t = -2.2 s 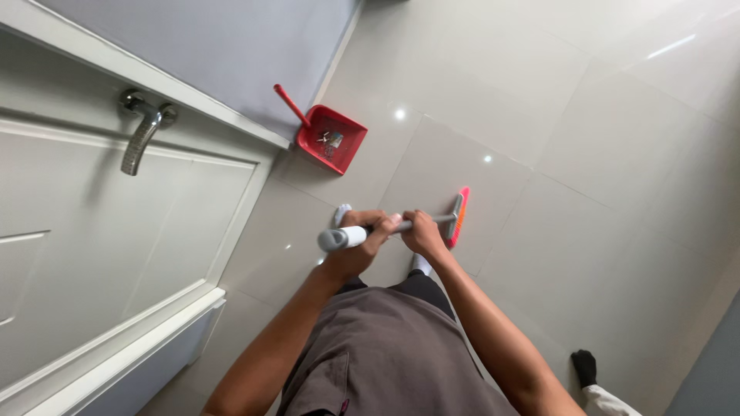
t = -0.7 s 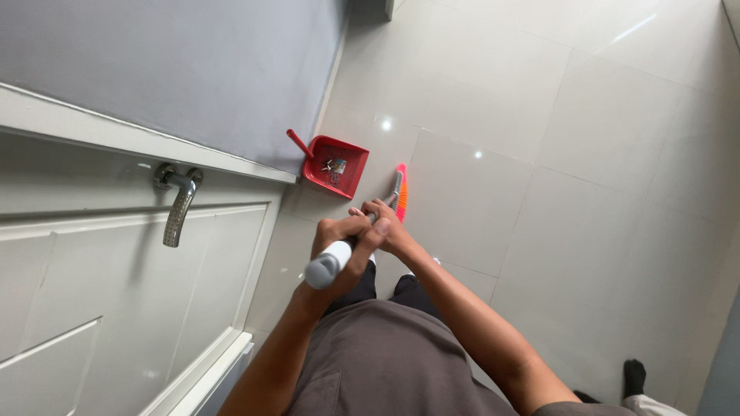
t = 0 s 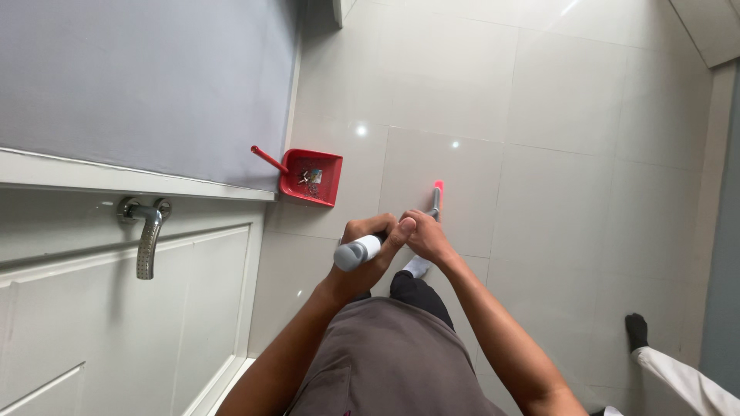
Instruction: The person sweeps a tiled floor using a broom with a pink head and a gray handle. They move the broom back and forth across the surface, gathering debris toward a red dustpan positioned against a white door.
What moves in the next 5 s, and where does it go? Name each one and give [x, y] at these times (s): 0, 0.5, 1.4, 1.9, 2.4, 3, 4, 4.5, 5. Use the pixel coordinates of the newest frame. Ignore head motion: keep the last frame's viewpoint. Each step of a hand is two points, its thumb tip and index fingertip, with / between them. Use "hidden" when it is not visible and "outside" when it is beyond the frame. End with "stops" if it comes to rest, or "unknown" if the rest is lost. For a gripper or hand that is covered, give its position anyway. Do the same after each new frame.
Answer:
broom with pink head and gray handle: [405, 228] [364, 229] [467, 247] [439, 246] [482, 247] [442, 237] [450, 243] [499, 251] [491, 247]
left hand: [409, 225]/[395, 247] [347, 227]/[340, 252] [471, 248]/[463, 269] [508, 272]/[481, 295] [504, 258]/[483, 285] [543, 274]/[507, 291] [507, 263]/[477, 288] [614, 313]/[567, 316] [501, 243]/[492, 267]
right hand: [400, 228]/[404, 223] [361, 229]/[362, 227] [449, 241]/[459, 246] [401, 237]/[412, 241] [454, 241]/[462, 245] [403, 233]/[405, 225] [419, 241]/[421, 239] [449, 240]/[455, 247] [470, 240]/[475, 245]

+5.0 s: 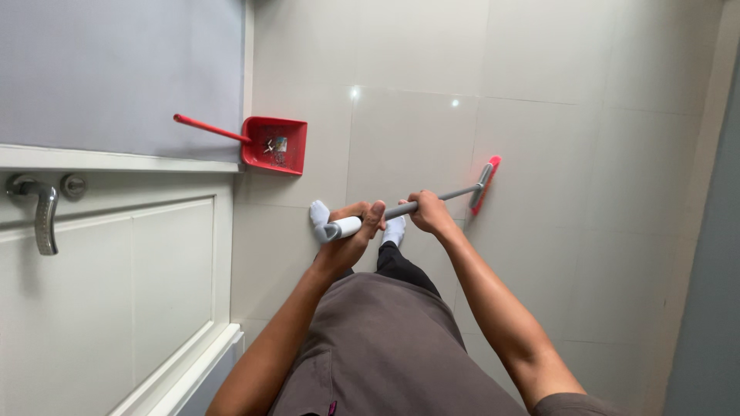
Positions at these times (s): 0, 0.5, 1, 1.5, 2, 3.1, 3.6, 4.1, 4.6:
broom with pink head and gray handle: [405, 208] [283, 197] [392, 201] [359, 203] [343, 187] [299, 130] [336, 148] [295, 137] [318, 157]
left hand: [380, 203]/[379, 229] [323, 219]/[293, 250] [366, 202]/[360, 230] [346, 201]/[350, 221] [347, 200]/[325, 232] [296, 137]/[276, 168] [302, 134]/[284, 163] [286, 138]/[272, 172] [295, 159]/[273, 188]
right hand: [400, 202]/[408, 206] [274, 190]/[290, 196] [390, 200]/[398, 199] [356, 206]/[356, 202] [342, 196]/[345, 189] [292, 143]/[303, 147] [339, 160]/[343, 156] [290, 152]/[301, 159] [324, 180]/[329, 168]

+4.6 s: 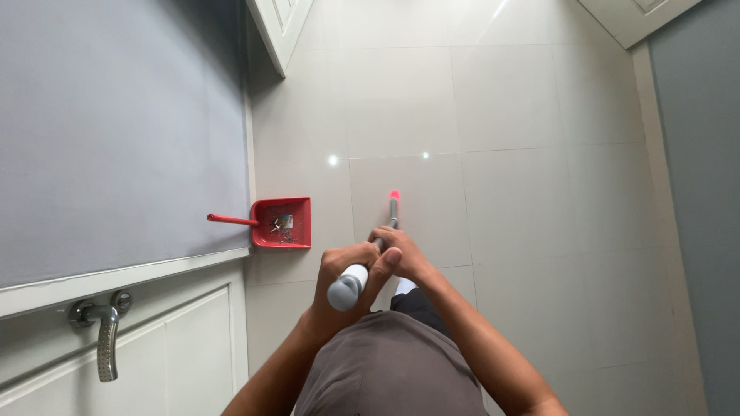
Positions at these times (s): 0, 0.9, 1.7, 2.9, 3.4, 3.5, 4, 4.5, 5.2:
broom with pink head and gray handle: [380, 243] [351, 243] [438, 248] [436, 237] [398, 241] [392, 255] [431, 243] [393, 256] [430, 246]
left hand: [394, 255]/[371, 281] [427, 252]/[398, 270] [444, 246]/[440, 270] [446, 238]/[441, 261] [441, 239]/[426, 270] [469, 246]/[446, 274] [455, 248]/[444, 271] [400, 258]/[397, 280] [446, 251]/[436, 273]
right hand: [372, 258]/[374, 247] [377, 243]/[357, 257] [422, 250]/[424, 247] [428, 238]/[430, 234] [380, 257]/[373, 257] [388, 254]/[378, 253] [413, 250]/[410, 245] [386, 256]/[380, 252] [410, 250]/[412, 243]

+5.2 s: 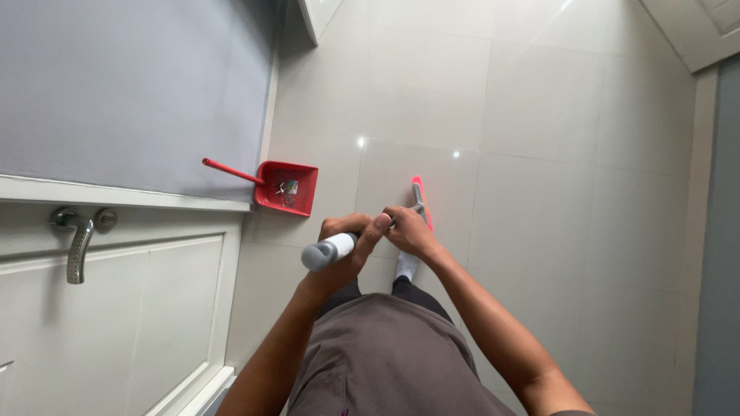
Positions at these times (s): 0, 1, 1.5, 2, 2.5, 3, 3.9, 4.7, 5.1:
broom with pink head and gray handle: [390, 223] [366, 205] [413, 203] [393, 182] [459, 181] [391, 227] [509, 238] [603, 243] [691, 197]
left hand: [384, 221]/[375, 243] [385, 211]/[359, 226] [408, 188]/[396, 213] [376, 149]/[374, 183] [451, 147]/[452, 182] [407, 227]/[418, 261] [525, 249]/[525, 270] outside/[722, 281] outside
right hand: [379, 227]/[385, 222] [347, 221]/[354, 207] [406, 213]/[412, 205] [395, 201]/[400, 194] [456, 195]/[457, 187] [385, 233]/[378, 230] [496, 237]/[492, 234] [533, 248]/[543, 245] [637, 203]/[638, 203]

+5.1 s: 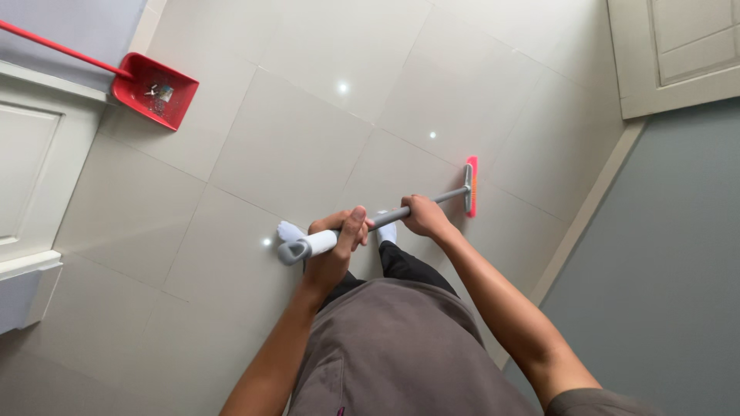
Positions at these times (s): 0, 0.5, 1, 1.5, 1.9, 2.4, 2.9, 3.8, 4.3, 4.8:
broom with pink head and gray handle: [395, 215] [348, 206] [379, 206] [351, 174] [172, 125] [191, 69] [239, 101] [259, 86] [156, 103] outside
left hand: [361, 206]/[360, 241] [388, 218]/[372, 252] [378, 219]/[365, 247] [302, 156]/[309, 194] [95, 90]/[105, 137] [66, 18]/[84, 73] [150, 75]/[172, 122] [186, 60]/[202, 106] [54, 105]/[69, 127] outside
right hand: [400, 212]/[405, 212] [326, 200]/[340, 203] [369, 205]/[384, 205] [371, 185]/[369, 177] [212, 145]/[214, 140] [239, 96]/[256, 98] [283, 125]/[281, 116] [297, 105]/[300, 98] [208, 109]/[218, 102] [76, 167]/[100, 159]

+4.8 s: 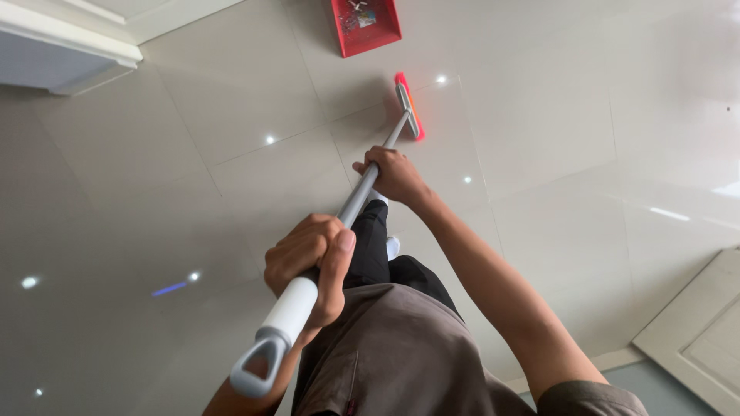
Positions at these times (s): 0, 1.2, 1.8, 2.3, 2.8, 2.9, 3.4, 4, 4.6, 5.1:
broom with pink head and gray handle: [365, 185] [447, 346] [443, 316] [366, 133] [385, 207] [394, 231] [377, 205] [316, 288] [249, 334] [238, 127]
left hand: [344, 229]/[324, 274] outside [457, 345]/[424, 344] [400, 209]/[351, 204] [370, 323]/[325, 270] [408, 277]/[361, 254] [401, 246]/[350, 238] [283, 366]/[238, 344] [224, 377]/[208, 354] [143, 141]/[90, 105]
right hand: [355, 167]/[372, 171] [418, 275]/[418, 282] [429, 291]/[433, 300] [354, 111]/[356, 125] [372, 173]/[372, 186] [383, 206]/[383, 216] [372, 170]/[370, 178] [329, 235]/[322, 244] [258, 304]/[266, 305] [280, 121]/[278, 129]

